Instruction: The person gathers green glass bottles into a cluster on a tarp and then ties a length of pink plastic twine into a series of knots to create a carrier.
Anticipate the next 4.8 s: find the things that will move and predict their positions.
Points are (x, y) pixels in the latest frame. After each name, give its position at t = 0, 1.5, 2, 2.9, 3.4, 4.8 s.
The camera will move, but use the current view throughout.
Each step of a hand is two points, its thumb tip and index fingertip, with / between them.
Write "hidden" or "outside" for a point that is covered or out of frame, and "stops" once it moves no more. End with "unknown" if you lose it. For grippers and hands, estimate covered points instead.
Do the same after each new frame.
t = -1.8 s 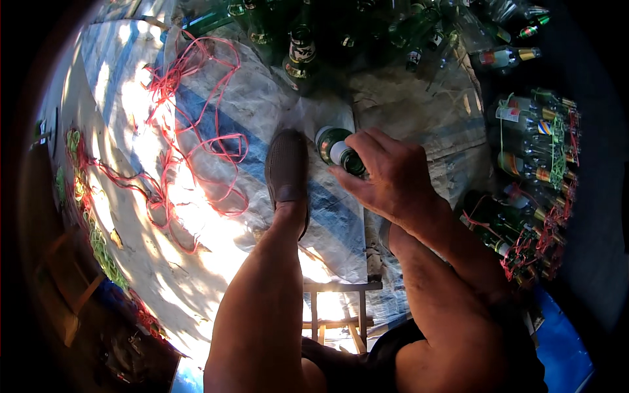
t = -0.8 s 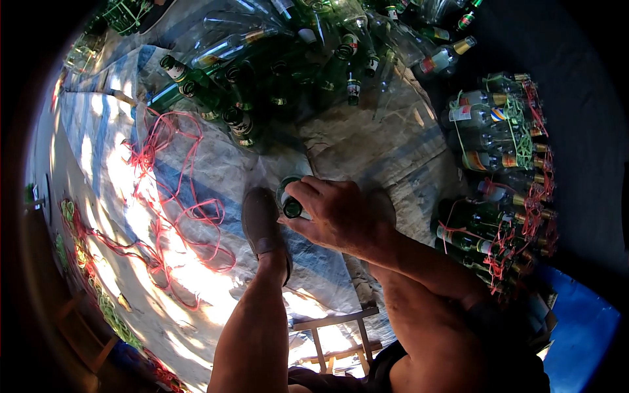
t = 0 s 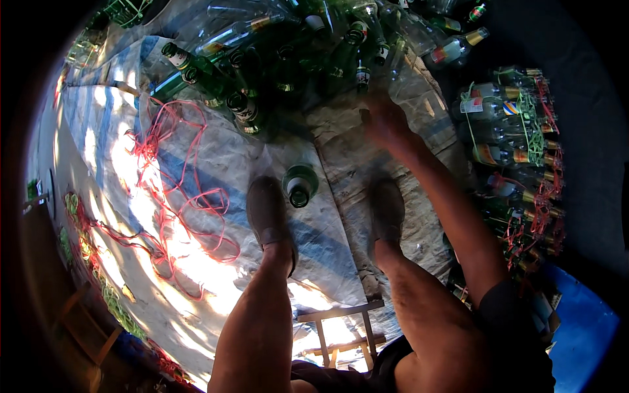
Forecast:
green glass bottle with red and white labels: (364, 59) (363, 63) (365, 78) (379, 119) (382, 146) (337, 170)
right hand: (364, 113)/(358, 96) (362, 122)/(359, 110) (365, 140)/(361, 130) (386, 168)/(386, 156) (398, 149)/(408, 135) (341, 179)/(352, 158)

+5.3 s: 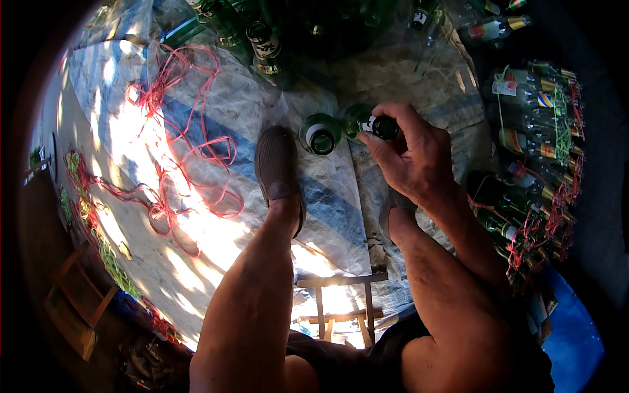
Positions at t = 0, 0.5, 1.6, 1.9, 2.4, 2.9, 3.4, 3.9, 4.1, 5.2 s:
green glass bottle: (374, 12) (374, 12) (374, 12) (375, 8) (390, 25) (405, 98) (400, 109) (399, 109) (400, 108) (407, 110)
left hand: (294, 140)/(288, 134) (281, 141)/(286, 141) (291, 154)/(296, 157) (292, 157)/(297, 162) (286, 134)/(292, 140) (279, 138)/(285, 136) (286, 139)/(289, 138) stops
right hand: (367, 136)/(378, 114) (354, 147)/(370, 111) (404, 9)/outside outside (391, 18)/(410, 5) (414, 99)/(429, 91) (405, 113)/(422, 103) (400, 119)/(418, 103) (399, 120)/(418, 102) (375, 170)/(383, 171)

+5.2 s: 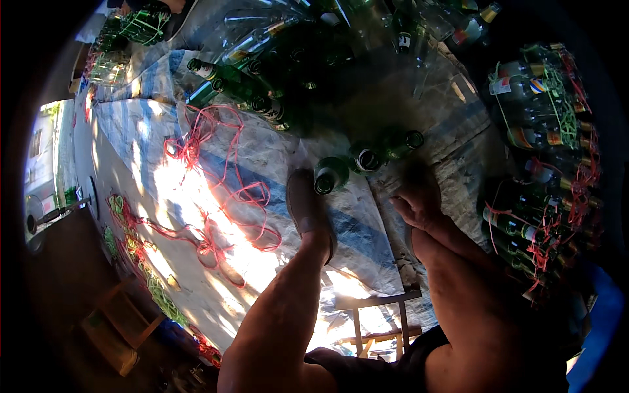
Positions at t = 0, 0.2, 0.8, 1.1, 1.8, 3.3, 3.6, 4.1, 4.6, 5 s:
green glass bottle with dark neck label: (275, 112) (275, 112) (275, 112) (278, 110) (293, 122) (317, 142) (320, 142) (319, 142) stops
left hand: (315, 178)/(319, 177) (314, 176)/(320, 173) (269, 109)/(240, 90) (280, 103)/(265, 92) (292, 120)/(284, 108) (322, 145)/(313, 129) (324, 148)/(314, 128) (325, 150)/(313, 127) (320, 160)/(303, 130) (303, 192)/(303, 192)
right hand: (398, 195)/(406, 195) (394, 201)/(404, 202) (397, 198)/(404, 198) (398, 199)/(402, 197) (403, 198)/(406, 197) (400, 195)/(407, 197) (402, 197)/(408, 198) (405, 194)/(407, 192) (429, 167)/(432, 167) (446, 126)/(448, 131)

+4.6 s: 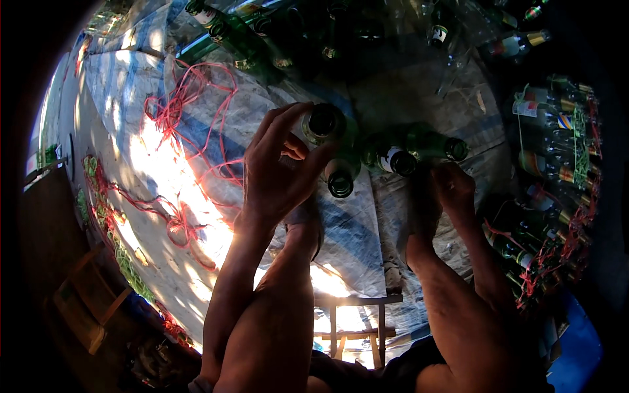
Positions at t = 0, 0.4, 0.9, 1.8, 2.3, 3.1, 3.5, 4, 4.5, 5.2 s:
dark green glass bottle: (331, 37) (331, 37) (331, 37) (344, 51) (370, 92) (372, 110) (368, 115) (369, 112) (374, 109) (374, 109)
left hand: (325, 148)/(312, 108) (294, 179)/(293, 179) (319, 192)/(311, 195) (316, 191)/(311, 193) (314, 190)/(307, 193) (316, 189)/(309, 191) (316, 188)/(307, 193) (315, 189)/(305, 195) (316, 188)/(308, 191) (316, 185)/(311, 190)
right hand: (434, 172)/(438, 173) (466, 135)/(466, 141) (407, 38)/(401, 18) (349, 53)/(353, 27) (380, 88)/(389, 62) (380, 121)/(388, 92) (383, 128)/(383, 96) (375, 134)/(381, 95) (377, 97)/(379, 60) (271, 59)/(267, 28)

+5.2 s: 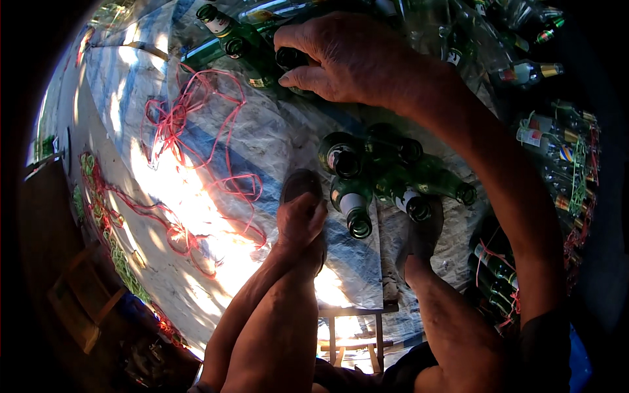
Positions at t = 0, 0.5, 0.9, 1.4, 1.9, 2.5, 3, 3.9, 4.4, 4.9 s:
dark green glass bottle: (296, 72) (362, 69) (430, 105) (437, 132) stops
dark green glass bottle: (255, 69) (255, 69) (255, 69) (255, 69) (255, 69) (255, 69) (255, 69) (255, 69) (262, 67) (299, 82)
left hand: (322, 203)/(316, 208) (320, 204)/(315, 207) (321, 205)/(314, 209) (321, 203)/(313, 209) (321, 203)/(314, 207) (321, 203)/(317, 206) (321, 201)/(316, 206) (265, 108)/(242, 92) (269, 69)/(253, 55) (307, 92)/(299, 73)
right hand: (291, 82)/(287, 45) (367, 58)/(383, 42) (434, 110)/(445, 86) (444, 141)/(452, 118) (444, 149)/(451, 124) (448, 153)/(452, 127) (443, 162)/(451, 124) (505, 128)/(483, 120) (506, 118)/(484, 119) (481, 99)/(478, 76)

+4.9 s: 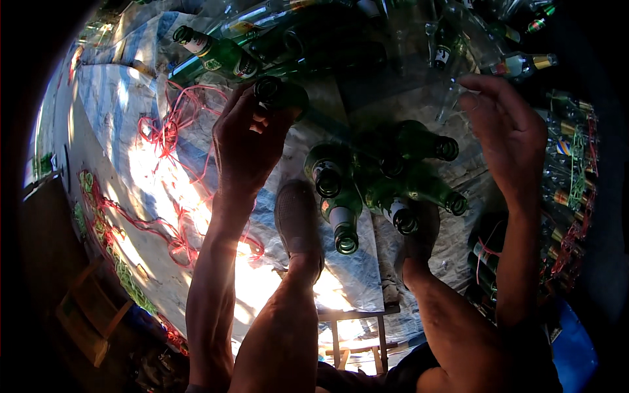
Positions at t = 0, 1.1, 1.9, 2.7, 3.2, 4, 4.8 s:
dark green glass bottle: (280, 98) (395, 100) (401, 99) (408, 97) (404, 96) stops
plain green glass bottle: (336, 59) (336, 59) (336, 59) (336, 59) (329, 63) (322, 89) (311, 107)
left hand: (290, 107)/(281, 88) (355, 105)/(352, 79) (316, 127)/(319, 123) (283, 93)/(277, 71) (278, 94)/(273, 74) (277, 131)/(275, 117) (301, 107)/(290, 92)
right hand: (468, 102)/(464, 78) (403, 108)/(409, 81) (417, 104)/(421, 80) (411, 111)/(420, 85) (409, 111)/(421, 85) (411, 105)/(418, 87) (413, 100)/(414, 90)

